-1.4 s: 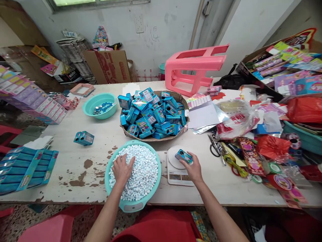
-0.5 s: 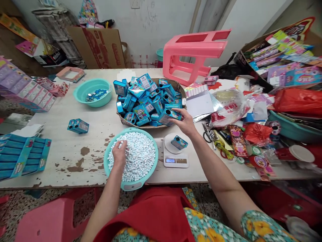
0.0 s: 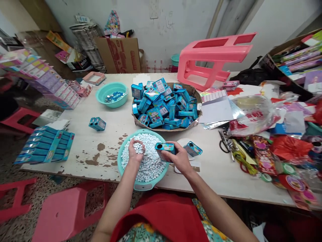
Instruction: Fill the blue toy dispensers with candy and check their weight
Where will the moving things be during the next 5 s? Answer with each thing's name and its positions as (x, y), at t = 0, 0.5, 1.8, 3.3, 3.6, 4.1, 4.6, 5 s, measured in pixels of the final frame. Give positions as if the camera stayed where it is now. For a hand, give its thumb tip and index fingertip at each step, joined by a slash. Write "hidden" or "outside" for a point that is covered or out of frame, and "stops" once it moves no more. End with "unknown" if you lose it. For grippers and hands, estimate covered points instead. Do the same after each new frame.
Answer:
blue toy candy dispenser: (165, 149) (152, 149) (150, 148) (166, 152) (164, 150) (153, 151) (150, 147) (150, 148)
left hand: (136, 138)/(138, 143) (135, 134)/(138, 142) (141, 130)/(143, 133) (151, 146)/(150, 147) (147, 142)/(145, 147) (133, 133)/(136, 138) (136, 129)/(137, 134) (136, 127)/(138, 131)
right hand: (163, 152)/(166, 144) (146, 155)/(148, 146) (146, 151)/(148, 142) (165, 154)/(168, 147) (161, 152)/(164, 145) (148, 154)/(150, 147) (145, 151)/(147, 143) (146, 151)/(148, 142)

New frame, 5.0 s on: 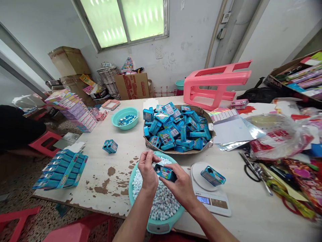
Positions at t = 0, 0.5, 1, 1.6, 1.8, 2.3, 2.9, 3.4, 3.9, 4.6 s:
blue toy candy dispenser: (213, 177) (213, 177) (213, 177) (213, 177) (214, 176) (176, 176) (187, 176) (214, 175) stops
blue toy candy dispenser: (165, 173) (168, 174) (250, 201) (254, 200) stops
left hand: (152, 150)/(154, 155) (158, 153)/(159, 155) (169, 170)/(164, 167) (158, 161)/(158, 166) (151, 161)/(153, 164) (157, 152)/(160, 164) (155, 153)/(157, 163) (163, 168)/(162, 168) (163, 170)/(162, 171) (163, 170)/(162, 170)
right hand: (162, 177)/(164, 167) (164, 180)/(166, 169) (261, 204)/(270, 200) (244, 196)/(269, 193) (217, 179)/(224, 171) (175, 181)/(175, 170) (191, 181)/(192, 172) (215, 177)/(219, 172) (239, 193)/(238, 189) (229, 190)/(231, 183)

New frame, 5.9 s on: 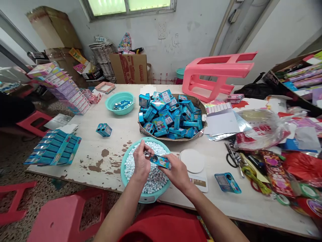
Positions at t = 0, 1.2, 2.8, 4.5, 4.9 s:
blue toy candy dispenser: (160, 161) (195, 159) (112, 143) stops
left hand: (144, 141)/(147, 149) (153, 152)/(151, 154) (185, 154)/(185, 148) (122, 148)/(122, 143) (135, 158)/(138, 158)
right hand: (160, 166)/(161, 158) (198, 160)/(200, 155) (217, 202)/(215, 200) unknown

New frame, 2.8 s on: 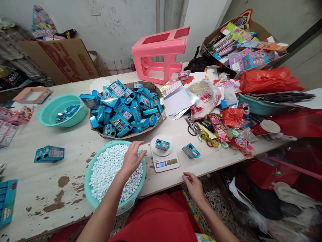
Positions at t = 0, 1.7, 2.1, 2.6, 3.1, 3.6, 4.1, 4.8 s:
blue toy candy dispenser: (191, 151) (191, 151) (191, 151) (191, 151) (191, 151) (192, 152) (157, 151) (120, 169)
left hand: (145, 151)/(145, 144) (73, 174)/(73, 167) (95, 177)/(100, 175) (40, 179)/(44, 177) (79, 182)/(77, 176) (112, 168)/(103, 165) (111, 162)/(111, 165) (86, 167)/(93, 170)

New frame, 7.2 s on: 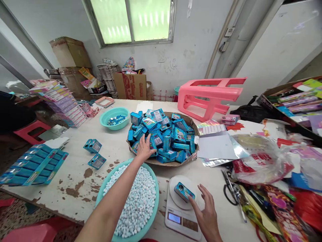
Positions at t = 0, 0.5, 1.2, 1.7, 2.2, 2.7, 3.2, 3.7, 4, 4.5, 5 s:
blue toy candy dispenser: (151, 146) (148, 150) (157, 224) outside (139, 208) (127, 206) (134, 193) (133, 195) (132, 190) (135, 192) (147, 193)
left hand: (155, 150)/(150, 136) (141, 143)/(141, 141) (145, 192)/(143, 184) (137, 185)/(134, 182) (119, 179)/(120, 183) (113, 178)/(115, 183) (120, 173)/(121, 179) (118, 171)/(121, 177) (118, 171)/(121, 175) (124, 170)/(127, 173) (135, 166)/(135, 167)
right hand: (192, 199)/(199, 187) (182, 193)/(185, 183) outside/(153, 215) outside (136, 214)/(140, 202) (127, 208)/(126, 199) (130, 200)/(132, 189) (131, 200)/(132, 190) (131, 198)/(131, 187) (132, 196)/(132, 186) (145, 201)/(147, 188)

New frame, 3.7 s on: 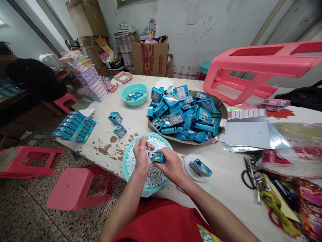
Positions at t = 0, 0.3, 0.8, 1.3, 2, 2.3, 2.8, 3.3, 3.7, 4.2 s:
blue toy candy dispenser: (157, 157) (157, 154) (158, 155) (172, 157) (166, 153) (159, 153) (156, 154) (156, 151) stops
left hand: (146, 136)/(148, 141) (146, 135)/(147, 139) (151, 135)/(153, 139) (156, 136)/(156, 137) (147, 137)/(147, 142) (147, 135)/(146, 142) (145, 136)/(145, 144) (143, 134)/(145, 141) (142, 134)/(144, 140) (143, 133)/(145, 137)
right hand: (155, 161)/(156, 153) (155, 160)/(156, 151) (155, 158)/(156, 151) (170, 163)/(172, 154) (164, 156)/(166, 150) (157, 157)/(157, 151) (155, 158)/(155, 152) (153, 157)/(153, 149) (152, 155)/(152, 149) (151, 155)/(153, 147)

